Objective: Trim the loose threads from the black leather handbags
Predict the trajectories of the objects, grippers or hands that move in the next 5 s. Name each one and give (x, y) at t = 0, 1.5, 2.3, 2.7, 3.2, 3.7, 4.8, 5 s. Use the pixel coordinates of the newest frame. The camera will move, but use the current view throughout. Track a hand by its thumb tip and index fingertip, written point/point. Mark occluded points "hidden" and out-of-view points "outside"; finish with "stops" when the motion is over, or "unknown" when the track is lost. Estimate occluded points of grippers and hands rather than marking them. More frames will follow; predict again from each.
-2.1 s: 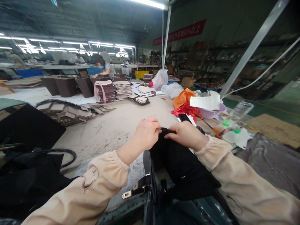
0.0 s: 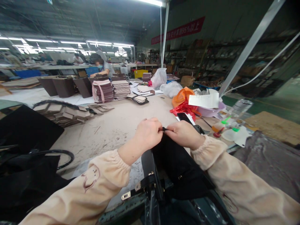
left hand: (160, 130)/(160, 132) (155, 133)/(154, 131) (154, 130)/(156, 132) (154, 129)/(154, 131) (154, 129)/(153, 131) (156, 131)/(156, 130) (156, 131)/(157, 134) (157, 131)/(156, 134)
right hand: (166, 130)/(170, 136) (162, 130)/(167, 134) (162, 131)/(166, 135) (162, 131)/(166, 135) (161, 132)/(167, 135) (163, 132)/(164, 132) (163, 132)/(166, 134) (164, 132)/(166, 134)

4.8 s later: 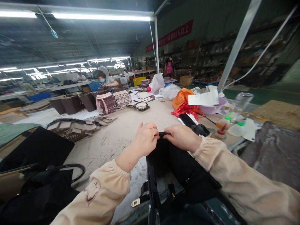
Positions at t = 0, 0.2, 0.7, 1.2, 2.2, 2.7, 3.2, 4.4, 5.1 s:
black leather handbag: (177, 174) (177, 174) (178, 173) (178, 174) (179, 173) (178, 173) (177, 174) (177, 175) (174, 179)
left hand: (158, 137)/(159, 139) (158, 136)/(158, 139) (156, 133)/(156, 136) (157, 134)/(157, 136) (157, 133)/(157, 135) (156, 133)/(156, 136) (156, 134)/(158, 132) (158, 133)/(158, 136) (159, 134)/(161, 134)
right hand: (165, 136)/(168, 138) (165, 136)/(168, 138) (165, 136)/(167, 138) (164, 135)/(167, 138) (163, 136)/(163, 133) (162, 134)/(163, 136) stops

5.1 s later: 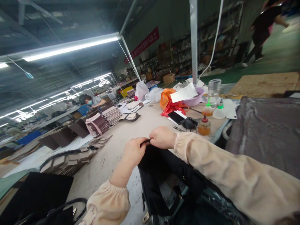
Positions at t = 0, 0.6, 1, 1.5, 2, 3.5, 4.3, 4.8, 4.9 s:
black leather handbag: (170, 181) (171, 184) (171, 186) (166, 181) (162, 185) (164, 180) (163, 191) (165, 191) (167, 192)
left hand: (147, 143)/(150, 141) (147, 142)/(149, 145) (143, 140)/(142, 134) (139, 157)/(136, 143) (137, 154)/(137, 159) (129, 171)/(130, 159) outside/(121, 224) outside outside
right hand: (152, 140)/(153, 142) (176, 150)/(170, 146) (205, 192)/(191, 166) (167, 153)/(160, 140) (140, 149)/(139, 148) (212, 211)/(199, 160) (210, 165)/(205, 158) (212, 179)/(204, 170) (211, 189)/(203, 176)

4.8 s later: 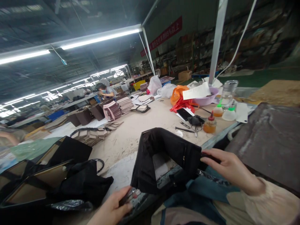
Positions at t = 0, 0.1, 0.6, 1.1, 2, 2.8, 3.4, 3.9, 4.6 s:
black leather handbag: (164, 161) (165, 162) (164, 163) (162, 161) (158, 159) (156, 158) (159, 157) (159, 157) (163, 156)
left hand: (133, 206)/(137, 193) (130, 213)/(136, 186) (144, 141)/(140, 132) (144, 138)/(143, 135) (144, 143)/(140, 143) (142, 140)/(139, 146) (144, 140)/(139, 144) (143, 136)/(139, 144) (143, 135)/(140, 143)
right hand: (203, 159)/(199, 153) (201, 166)/(196, 158) (202, 167)/(193, 156) (158, 135)/(157, 132) (147, 136)/(144, 135) (145, 133)/(147, 134) (145, 133)/(147, 134) (146, 132)/(147, 133) (152, 134)/(149, 128)

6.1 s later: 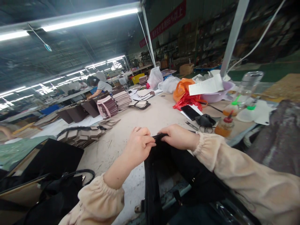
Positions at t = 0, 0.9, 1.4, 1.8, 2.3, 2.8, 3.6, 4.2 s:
black leather handbag: (178, 182) (179, 178) (178, 180) (176, 179) (173, 178) (180, 173) (179, 171) (178, 172)
right hand: (162, 139)/(157, 140) (166, 142)/(158, 136) (160, 141)/(158, 142) (158, 135)/(165, 142) (161, 134)/(161, 140) (174, 137)/(168, 139) (185, 143)/(187, 145) (182, 142)/(185, 144)

